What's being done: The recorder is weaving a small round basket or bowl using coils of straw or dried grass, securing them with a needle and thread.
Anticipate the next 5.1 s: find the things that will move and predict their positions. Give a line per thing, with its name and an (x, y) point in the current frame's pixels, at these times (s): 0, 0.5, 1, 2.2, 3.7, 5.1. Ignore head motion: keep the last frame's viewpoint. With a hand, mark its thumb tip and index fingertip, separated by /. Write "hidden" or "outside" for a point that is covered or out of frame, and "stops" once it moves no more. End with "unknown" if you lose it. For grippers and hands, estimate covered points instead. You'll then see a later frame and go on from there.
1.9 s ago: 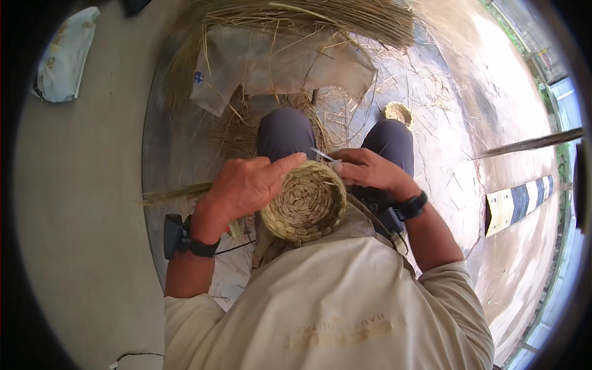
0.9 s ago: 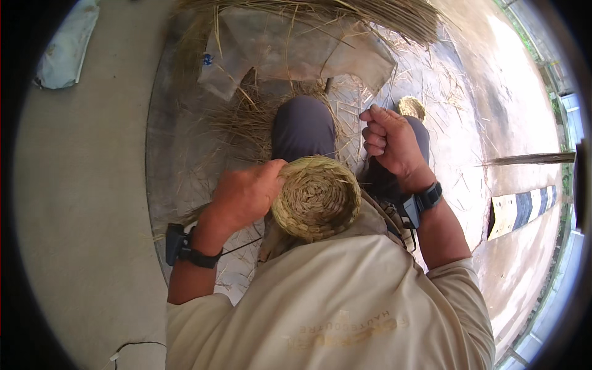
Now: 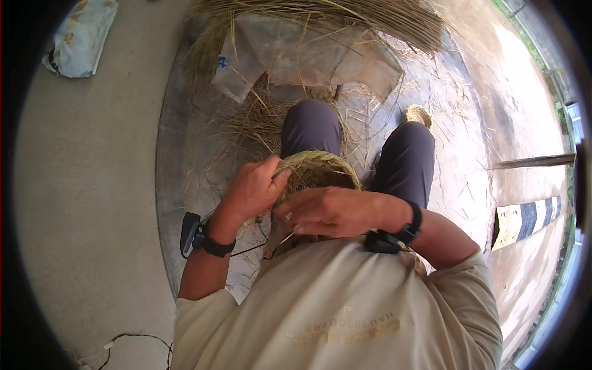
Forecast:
round coiled straw basket: (317, 179) (309, 158) (324, 160) (348, 184) (318, 195) (318, 182)
long metal needle with thread: (287, 238) (302, 203) (316, 170) (326, 107) hidden (268, 244)
left hand: (284, 173)/(277, 168) (269, 148)/(263, 145) (284, 156)/(280, 151) (319, 163)/(324, 144) (292, 167)/(314, 147) (285, 173)/(286, 158)
right hand: (300, 232)/(288, 226) (395, 167)/(383, 161) (329, 188)/(328, 179) (330, 126)/(341, 127) (361, 158)/(363, 169) (284, 245)/(283, 245)

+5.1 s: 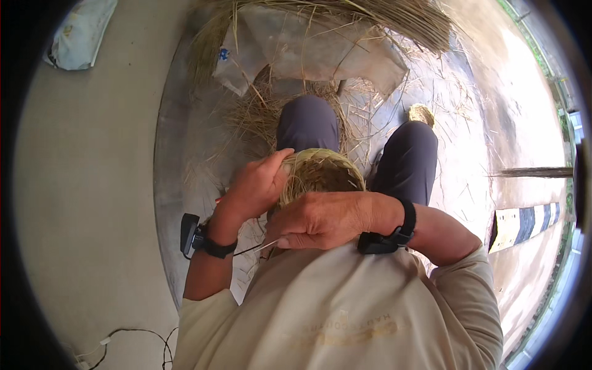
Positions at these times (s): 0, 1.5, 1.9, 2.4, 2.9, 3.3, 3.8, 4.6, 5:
round coiled straw basket: (320, 180) (325, 170) (328, 169) (328, 164) (346, 185) (323, 187) (321, 198) (323, 199) (327, 198)
long metal needle with thread: (267, 244) (317, 173) (313, 168) (289, 135) (319, 97) hidden hidden hidden (350, 162)
left hand: (286, 171)/(287, 155) (289, 160)/(282, 155) (294, 161)/(285, 152) (292, 158)/(287, 140) (317, 172)/(321, 155) (294, 169)/(295, 153) (285, 170)/(298, 146) (302, 174)/(315, 150) (299, 172)/(299, 158)
right hand: (283, 246)/(282, 245) (329, 188)/(328, 182) (325, 183)/(323, 179) (319, 182)/(322, 181) (325, 113)/(332, 116) (402, 65)/(378, 56) (356, 134)/(339, 123) (351, 122)/(344, 134) (348, 164)/(346, 160)

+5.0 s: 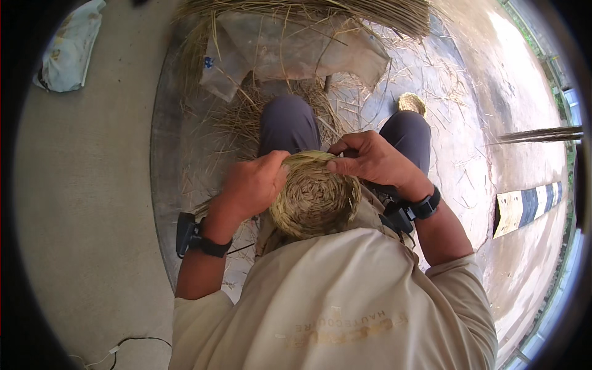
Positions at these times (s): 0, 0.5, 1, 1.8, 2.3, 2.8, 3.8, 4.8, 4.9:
round coiled straw basket: (314, 194) (317, 176) (299, 173) (311, 166) (314, 169) (312, 175) (292, 181) (324, 197) (323, 197)
long metal needle with thread: (335, 156) (268, 246) (283, 216) (306, 169) (288, 151) (274, 129) (464, 43) hidden hidden
left hand: (285, 170)/(284, 156) (280, 170)/(286, 143) (267, 155)/(262, 154) (277, 152)/(270, 146) (283, 156)/(276, 145) (288, 160)/(282, 144) (258, 161)/(262, 142) (300, 168)/(312, 145) (299, 168)/(310, 145)
right hand: (333, 159)/(331, 154) (286, 230)/(275, 220) (390, 136)/(378, 130) (317, 185)/(321, 181) (307, 173)/(309, 176) (320, 161)/(328, 161) (469, 71)/(450, 57) (363, 116)/(364, 128) (352, 136)/(360, 144)

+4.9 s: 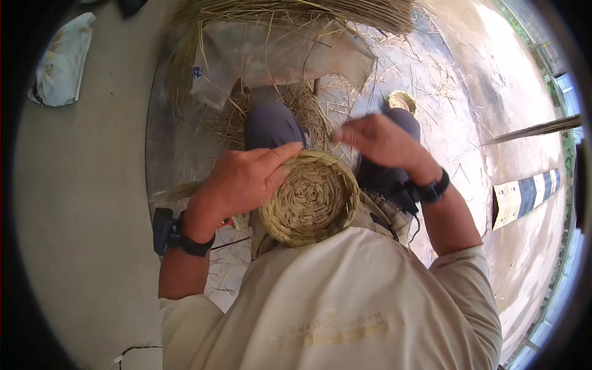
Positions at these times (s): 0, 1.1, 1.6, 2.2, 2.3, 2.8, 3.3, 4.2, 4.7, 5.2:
round coiled straw basket: (309, 198) (319, 182) (298, 165) (303, 168) (304, 168) (310, 164) (313, 165) (314, 189) (304, 196) (302, 193)
long metal needle with thread: hidden (280, 260) (287, 217) (297, 167) (296, 166) (292, 162) (266, 121) hidden hidden (408, 129)
left hand: (284, 170)/(294, 147) (288, 167)/(293, 147) (264, 145)/(260, 145) (270, 152)/(264, 145) (271, 151)/(266, 146) (276, 152)/(269, 146) (277, 153)/(273, 136) (286, 168)/(288, 155) (281, 170)/(307, 150) (271, 170)/(276, 151)
right hand: (334, 136)/(345, 143) (288, 248)/(276, 241) (400, 127)/(386, 125) (311, 187)/(311, 182) (312, 187)/(313, 183) (305, 180)/(306, 178) (296, 173)/(300, 171) (309, 82)/(290, 84) (359, 150)/(353, 136) (410, 138)/(407, 133)

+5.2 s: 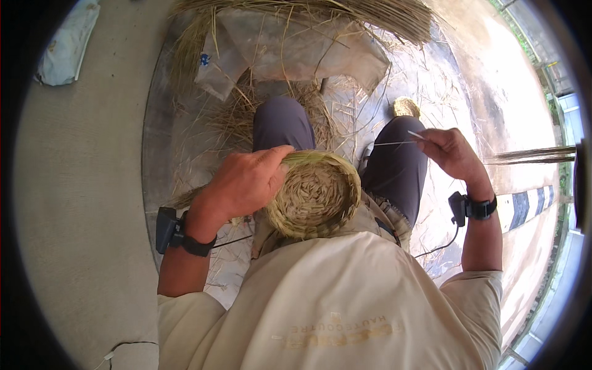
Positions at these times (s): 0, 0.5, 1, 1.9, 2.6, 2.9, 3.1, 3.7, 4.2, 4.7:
round coiled straw basket: (313, 194) (319, 194) (314, 184) (309, 169) (318, 155) (323, 169) (306, 153) (334, 184) (325, 195) (317, 204)
long metal needle with thread: (419, 137) (360, 187) (280, 246) (302, 169) (292, 166) (292, 164) (293, 162) (310, 105) (383, 25) hidden
left hand: (282, 168)/(288, 148) (289, 168)/(292, 153) (286, 163)/(292, 148) (275, 150)/(272, 141) (278, 146)/(270, 145) (287, 153)/(279, 145) (266, 141)/(259, 129) (310, 167)/(309, 151) (298, 167)/(305, 147) (293, 173)/(316, 149)
right hand: (421, 146)/(417, 141) (436, 105)/(417, 91) (303, 239)/(280, 232) (313, 191)/(313, 185) (304, 169)/(302, 177) (299, 168)/(301, 176) (307, 186)/(308, 189) (312, 120)/(322, 125) (377, 55)/(347, 49) (387, 135)/(390, 123)

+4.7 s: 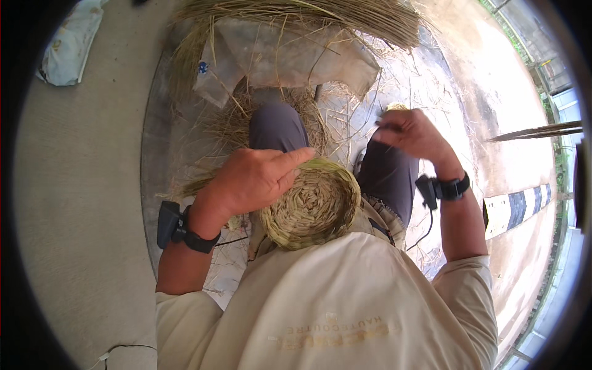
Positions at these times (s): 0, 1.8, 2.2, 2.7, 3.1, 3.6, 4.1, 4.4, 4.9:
round coiled straw basket: (311, 203) (306, 176) (309, 176) (303, 166) (307, 186) (327, 193) (313, 199) (321, 204) (325, 203)
long metal needle with thread: hidden (303, 173) (301, 173) (290, 163) (282, 119) (308, 83) (319, 111) (326, 128) hidden
left hand: (288, 174)/(309, 150) (271, 156)/(264, 150) (273, 157)/(267, 151) (266, 152)/(262, 135) (285, 165)/(284, 145) (301, 170)/(304, 152) (288, 170)/(291, 152) (293, 183)/(299, 162) (299, 181)/(302, 166)
right hand: (378, 137)/(380, 125) (319, 190)/(319, 185) (313, 191)/(315, 187) (302, 187)/(307, 184) (317, 153)/(311, 142) (303, 100)/(301, 105) (401, 98)/(379, 102) (339, 149)/(334, 152) (357, 120)/(357, 117)

